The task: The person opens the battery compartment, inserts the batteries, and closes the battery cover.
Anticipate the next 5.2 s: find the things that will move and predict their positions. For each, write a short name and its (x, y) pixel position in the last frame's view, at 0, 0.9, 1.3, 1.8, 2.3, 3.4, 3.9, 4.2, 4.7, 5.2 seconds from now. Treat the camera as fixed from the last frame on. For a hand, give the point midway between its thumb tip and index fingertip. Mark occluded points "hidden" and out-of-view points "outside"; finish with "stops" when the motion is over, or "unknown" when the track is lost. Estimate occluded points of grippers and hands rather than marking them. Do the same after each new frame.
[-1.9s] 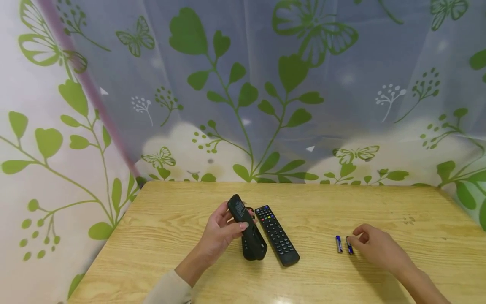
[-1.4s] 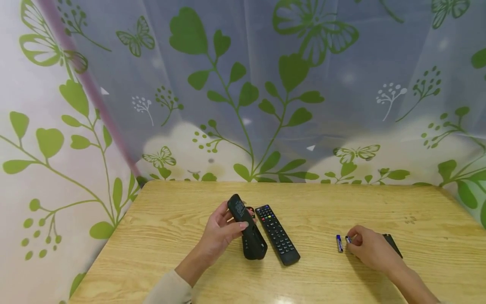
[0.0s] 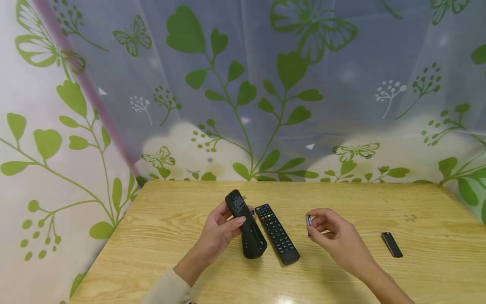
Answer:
blue and silver battery: (309, 225) (265, 236) (259, 239) (258, 243) stops
right hand: (304, 218) (262, 234) (257, 235) (256, 239) (257, 244) (260, 239) (259, 241) (258, 241) (262, 239) (262, 241)

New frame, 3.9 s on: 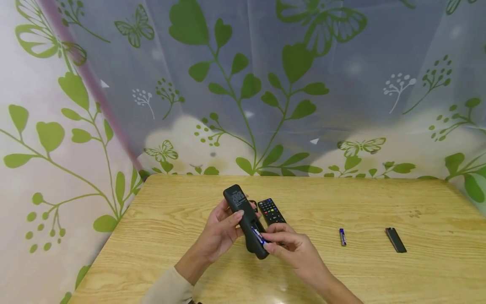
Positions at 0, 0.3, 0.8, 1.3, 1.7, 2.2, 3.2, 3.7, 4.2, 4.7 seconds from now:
blue and silver battery: (342, 237) (342, 237) (342, 237) (342, 237) (342, 237) (342, 237) (342, 237) (342, 232) (338, 231) (314, 223)
right hand: (262, 236) (262, 236) (266, 234) (266, 237) (266, 238) (267, 237) (335, 223) (334, 231) (330, 223) (308, 216)

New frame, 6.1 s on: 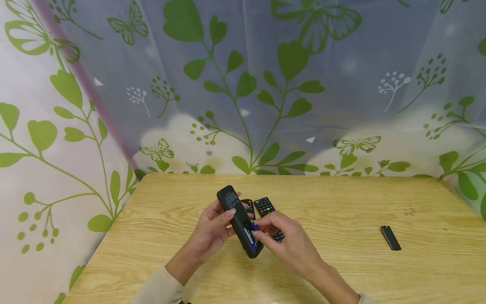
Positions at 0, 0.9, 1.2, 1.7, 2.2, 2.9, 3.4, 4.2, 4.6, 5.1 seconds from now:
black remote control with white buttons: (239, 221) (242, 223) (241, 221) (241, 222) (241, 224) (241, 225) (238, 224) (237, 225) (237, 222) (230, 218)
blue and silver battery: (251, 239) (253, 240) (253, 238) (253, 240) (253, 242) (251, 243) (250, 240) (248, 241) (248, 237) (241, 232)
blue and silver battery: (255, 230) (257, 237) (257, 237) (256, 238) (257, 240) (255, 240) (252, 237) (252, 236) (252, 235) (245, 230)
left hand: (238, 198) (241, 202) (240, 200) (240, 201) (240, 203) (239, 203) (235, 201) (234, 202) (234, 200) (227, 197)
right hand: (253, 227) (253, 222) (253, 221) (248, 223) (247, 225) (244, 227) (243, 227) (242, 228) (250, 228) (295, 220)

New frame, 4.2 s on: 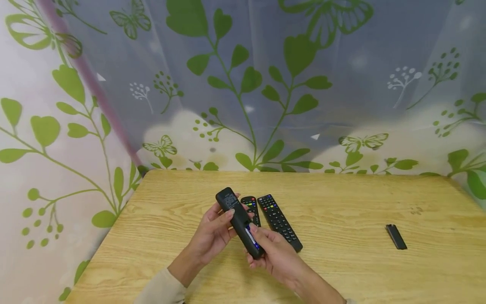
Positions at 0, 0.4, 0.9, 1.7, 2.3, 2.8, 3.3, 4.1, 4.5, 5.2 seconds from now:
black remote control with white buttons: (241, 223) (241, 220) (234, 216) (227, 216) (228, 216) (229, 218) stops
blue and silver battery: (252, 239) (252, 236) (245, 230) (239, 230) (239, 231) (240, 232) stops
blue and silver battery: (256, 234) (256, 233) (249, 228) (242, 228) (242, 228) (243, 230) stops
black battery cover: (396, 236) (396, 236) (396, 236) (396, 236) (396, 237) (398, 235) (393, 232) (302, 211) (276, 212) (250, 225)
left hand: (238, 200) (237, 198) (231, 195) (225, 195) stops
right hand: (246, 226) (254, 226) (300, 218) (379, 209) (381, 222) (381, 228) (376, 222) (295, 201) (272, 206) (250, 218)

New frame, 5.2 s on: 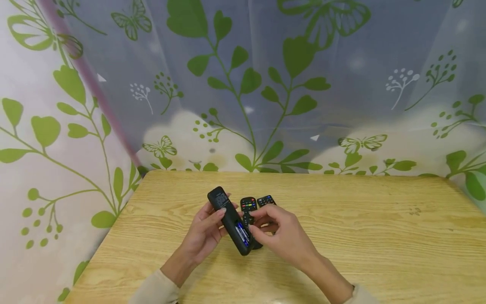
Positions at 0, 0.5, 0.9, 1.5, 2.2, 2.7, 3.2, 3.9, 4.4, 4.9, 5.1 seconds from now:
black remote control with white buttons: (230, 220) (231, 221) (232, 221) (235, 222) (236, 223) (233, 221) (234, 221) (230, 214) (220, 210) (217, 216) (218, 219)
black battery cover: (250, 225) (247, 228) (248, 229) (249, 232) (247, 235) (245, 235) (245, 236) hidden hidden hidden hidden
left hand: (228, 198) (229, 200) (231, 200) (233, 201) (234, 202) (231, 199) (230, 200) (220, 196) (213, 195) (212, 202) (213, 205)
right hand: (250, 218) (245, 223) (244, 224) (245, 223) (244, 225) (241, 230) (240, 228) (235, 221) (226, 214) (223, 215) (224, 218)

